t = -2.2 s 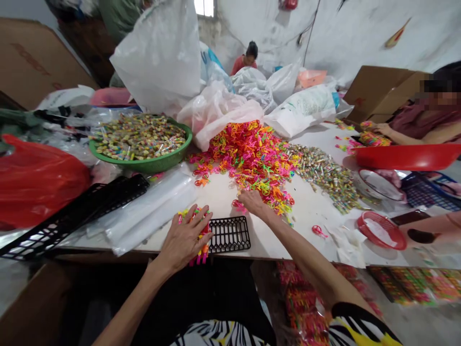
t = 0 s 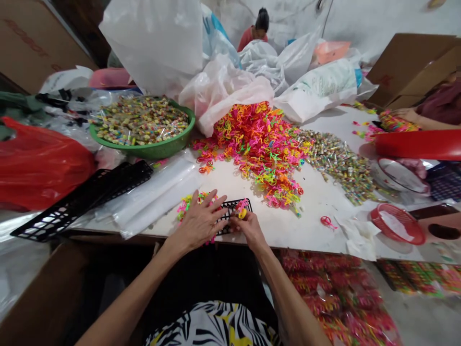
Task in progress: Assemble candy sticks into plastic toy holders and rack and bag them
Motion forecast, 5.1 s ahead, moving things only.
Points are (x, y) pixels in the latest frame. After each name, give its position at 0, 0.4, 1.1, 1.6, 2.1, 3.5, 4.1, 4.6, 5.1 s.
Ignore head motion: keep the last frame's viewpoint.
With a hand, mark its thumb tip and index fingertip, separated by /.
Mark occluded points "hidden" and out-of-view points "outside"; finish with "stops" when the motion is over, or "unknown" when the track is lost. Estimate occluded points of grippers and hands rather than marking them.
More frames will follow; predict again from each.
black plastic slotted rack: (223, 217) (224, 216) (228, 216) (232, 215) (229, 215) (228, 212) (226, 212) (230, 208) (231, 211)
yellow and pink toy holder: (242, 210) (233, 220) hidden hidden hidden hidden hidden hidden hidden
green and red toy holder: hidden hidden hidden hidden hidden (267, 192) (246, 212) (236, 215) (224, 219)
left hand: (223, 220)/(227, 212) (222, 215)/(222, 216) (222, 216)/(228, 210) (224, 216)/(232, 208) (224, 214)/(226, 204) (222, 215)/(225, 199) stops
right hand: (231, 219)/(232, 216) (222, 224)/(224, 225) (272, 194)/(268, 188) (292, 182)/(285, 173) (275, 198)/(272, 198) (272, 199)/(273, 206) (236, 220)/(242, 219) unknown

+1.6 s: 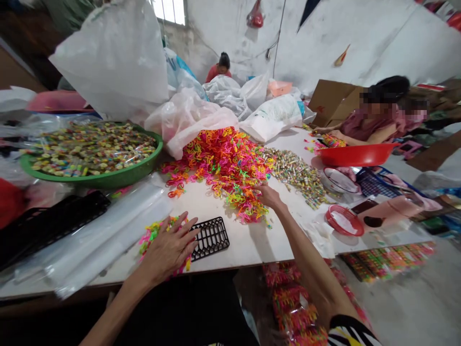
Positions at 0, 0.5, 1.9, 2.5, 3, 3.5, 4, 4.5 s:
green and red toy holder: hidden hidden (238, 209) (218, 233) (207, 239) (194, 246) hidden hidden
yellow-green toy holder: hidden hidden hidden hidden hidden hidden (219, 209) (196, 218)
left hand: (194, 242)/(203, 231) (193, 241)/(196, 228) (192, 242)/(196, 223) (192, 241)/(196, 222) (191, 241)/(197, 222) (194, 240)/(197, 222) (192, 237)/(198, 228) (191, 237)/(198, 222)
right hand: (260, 196)/(253, 189) (245, 215)/(243, 214) (243, 215)/(245, 222) (208, 244)/(214, 241) unknown

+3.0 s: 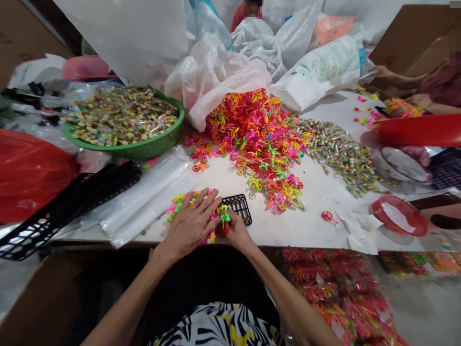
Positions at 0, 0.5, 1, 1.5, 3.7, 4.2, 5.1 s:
green and red toy holder: (233, 218) (220, 223) hidden hidden hidden hidden hidden
yellow-green toy holder: hidden hidden (246, 188) (220, 195) hidden hidden hidden

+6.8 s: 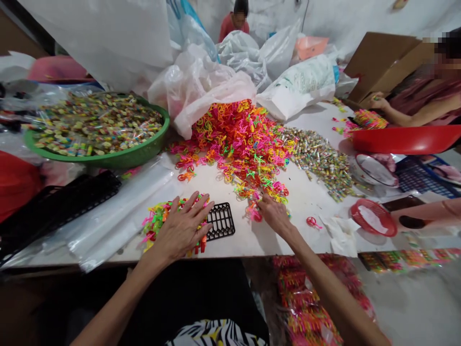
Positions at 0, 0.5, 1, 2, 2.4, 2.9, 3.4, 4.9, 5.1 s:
pink and red toy holder: (254, 211) (227, 222) (208, 235) hidden hidden hidden hidden hidden hidden
yellow toy holder with pink rider: hidden hidden hidden (227, 204) (219, 210) hidden hidden hidden hidden
magenta and yellow toy holder: hidden hidden hidden hidden hidden hidden hidden (237, 206) (222, 208)
left hand: (209, 224)/(215, 205) (208, 223)/(215, 206) (208, 223)/(214, 205) (211, 223)/(218, 204) (211, 223)/(216, 200) (213, 228)/(221, 208) (213, 227)/(221, 213) (215, 223)/(219, 201) (214, 223)/(218, 200)
right hand: (264, 208)/(259, 209) (216, 231)/(218, 229) (222, 227)/(219, 225) (230, 214)/(229, 213) (218, 214)/(216, 213) (230, 204)/(227, 200) (229, 225)/(229, 217) (233, 215)/(231, 214) (221, 213)/(220, 214)

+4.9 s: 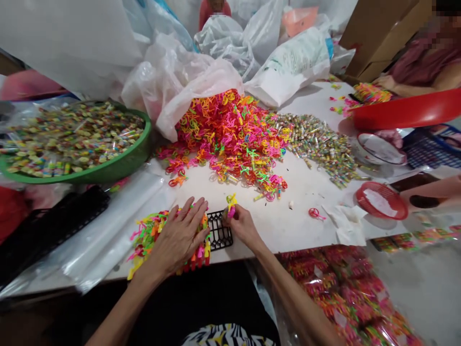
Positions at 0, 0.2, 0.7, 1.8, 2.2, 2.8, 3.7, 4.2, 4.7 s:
magenta and yellow toy holder: (231, 207) (216, 211) hidden hidden hidden hidden hidden hidden hidden
red and yellow toy holder: hidden hidden hidden (231, 231) (216, 247) (210, 248) hidden hidden hidden
red toy holder with pink rider: hidden hidden hidden hidden hidden (280, 183) (220, 207) hidden hidden
left hand: (207, 230)/(209, 205) (206, 230)/(208, 204) (208, 234)/(216, 212) (208, 233)/(215, 211) unknown
right hand: (227, 216)/(225, 215) (216, 216)/(214, 217) (249, 197)/(251, 199) (223, 239)/(225, 234) (210, 245)/(206, 247) (287, 193)/(288, 193) (214, 213)/(217, 215) (230, 187)/(224, 183) (237, 204)/(234, 206)

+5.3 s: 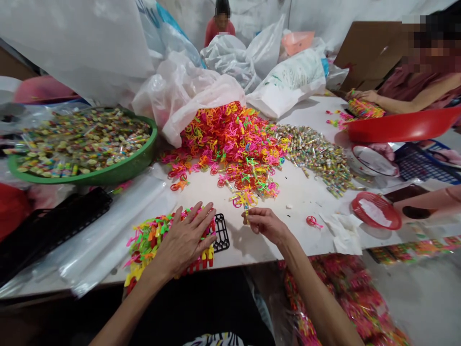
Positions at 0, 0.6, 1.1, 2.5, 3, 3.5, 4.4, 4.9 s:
black plastic slotted rack: (218, 234) (217, 231) (217, 227) (220, 236) (224, 237) (228, 238) (220, 238) (218, 237)
purple and yellow toy holder: (243, 204) (231, 239) (218, 244) hidden hidden hidden hidden hidden
right hand: (247, 218)/(244, 217) (219, 245)/(223, 244) (220, 248)/(216, 245) (225, 216)/(226, 218) unknown

